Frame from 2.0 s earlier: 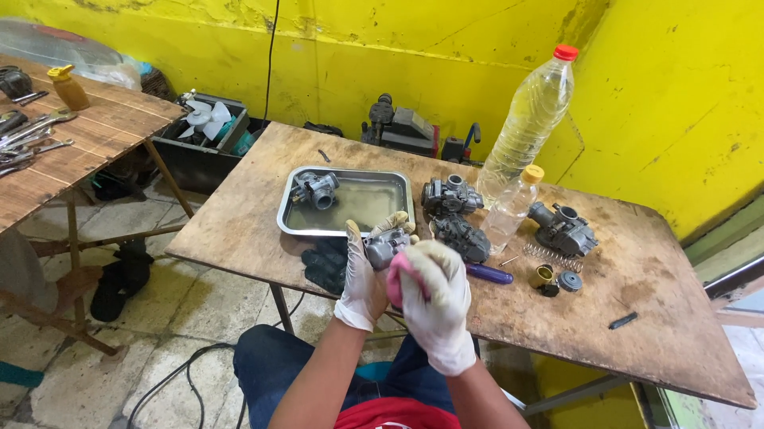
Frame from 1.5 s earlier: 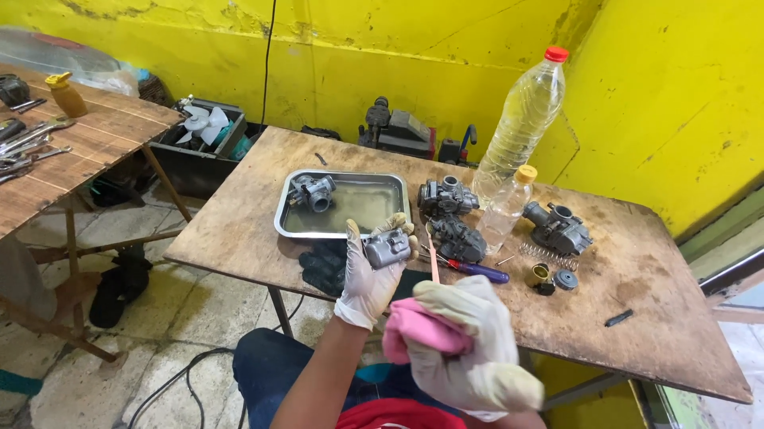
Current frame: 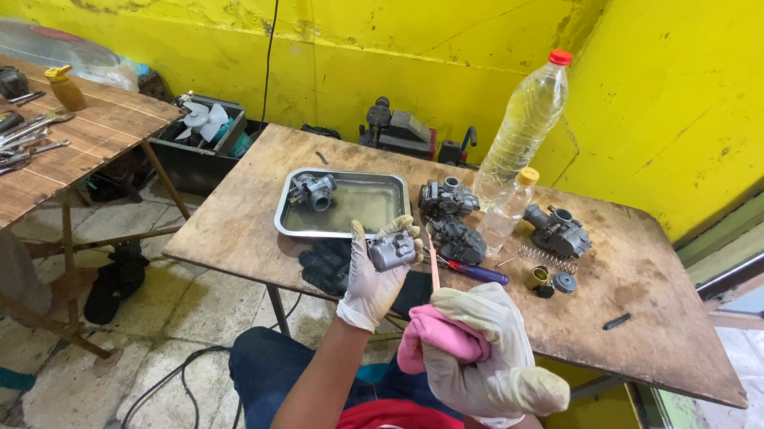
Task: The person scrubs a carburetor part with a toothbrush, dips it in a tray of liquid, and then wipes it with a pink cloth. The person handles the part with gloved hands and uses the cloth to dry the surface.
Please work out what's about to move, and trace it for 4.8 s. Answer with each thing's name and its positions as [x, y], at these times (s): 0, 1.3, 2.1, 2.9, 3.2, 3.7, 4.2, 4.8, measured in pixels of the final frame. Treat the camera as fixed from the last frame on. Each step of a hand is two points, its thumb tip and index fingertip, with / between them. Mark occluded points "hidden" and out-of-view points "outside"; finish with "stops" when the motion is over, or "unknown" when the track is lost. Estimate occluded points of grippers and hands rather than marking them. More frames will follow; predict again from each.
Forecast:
small silver carburetor part: [390, 250] [375, 253] [381, 256] [370, 248] [373, 246] [377, 242] [399, 259] [387, 253]
pink cloth: [439, 337] [393, 254] [396, 249] [385, 252] [397, 249] [394, 245] [426, 251] [405, 273]
left hand: [353, 222]/[406, 219] [354, 223]/[406, 217] [359, 241]/[391, 239] [349, 213]/[397, 226] [361, 229]/[401, 236] [368, 216]/[404, 218] [378, 231]/[413, 233] [368, 228]/[388, 234]
right hand: [435, 328]/[425, 308] [390, 239]/[390, 230] [391, 210]/[391, 238] [370, 262]/[375, 233] [381, 239]/[383, 247] [367, 255]/[389, 217] [448, 211]/[419, 229] [416, 241]/[401, 231]

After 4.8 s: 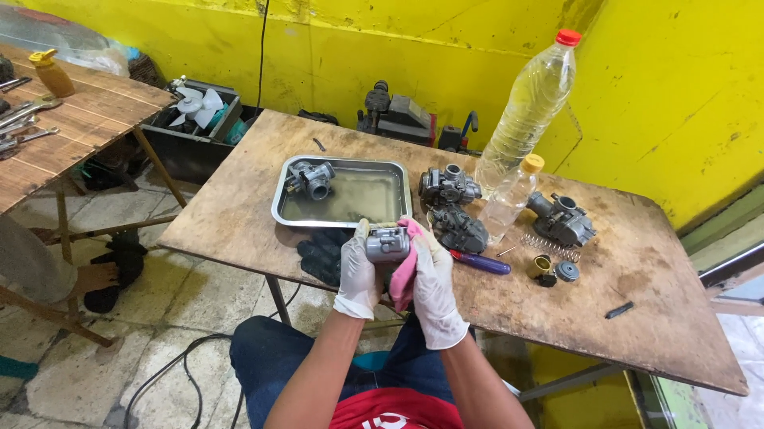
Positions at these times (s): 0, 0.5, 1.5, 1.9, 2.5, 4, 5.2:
pink cloth: [405, 265] [404, 257] [398, 264] [392, 252] [401, 256] [401, 264] [558, 360]
left hand: [367, 219]/[388, 225] [362, 213]/[390, 219] [341, 214]/[368, 221] [344, 226]/[382, 227] [361, 238]/[404, 233] [365, 229]/[401, 244] [373, 221]/[407, 244]
right hand: [416, 232]/[401, 221] [421, 240]/[410, 225] [402, 264]/[391, 259] [394, 255]/[386, 247] [399, 247]/[393, 245] [398, 249]/[392, 241] [456, 384]/[469, 372]

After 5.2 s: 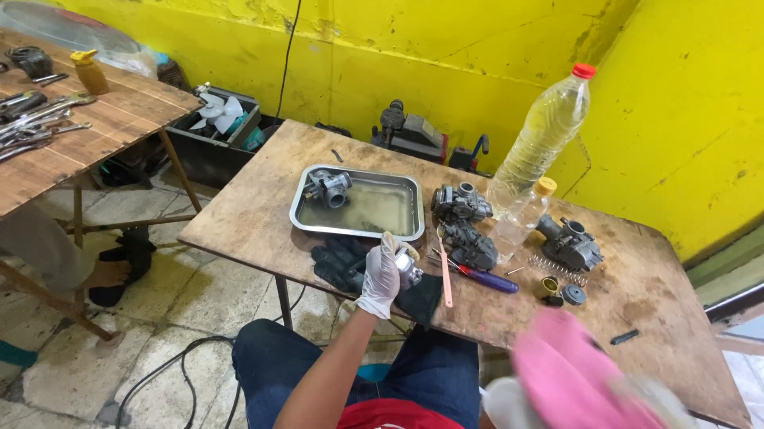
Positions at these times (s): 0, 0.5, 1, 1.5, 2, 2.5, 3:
small silver carburetor part: [406, 266] [409, 265] [408, 267] [390, 248] [384, 249] stops
pink cloth: [571, 372] [483, 309] [434, 273] [402, 250] [399, 241] [394, 257] [405, 255]
left hand: [388, 233]/[419, 258] [392, 234]/[420, 259] [389, 234]/[421, 261] [382, 229]/[411, 238] [372, 229]/[402, 234] [347, 222]/[392, 236] [361, 230]/[399, 240]

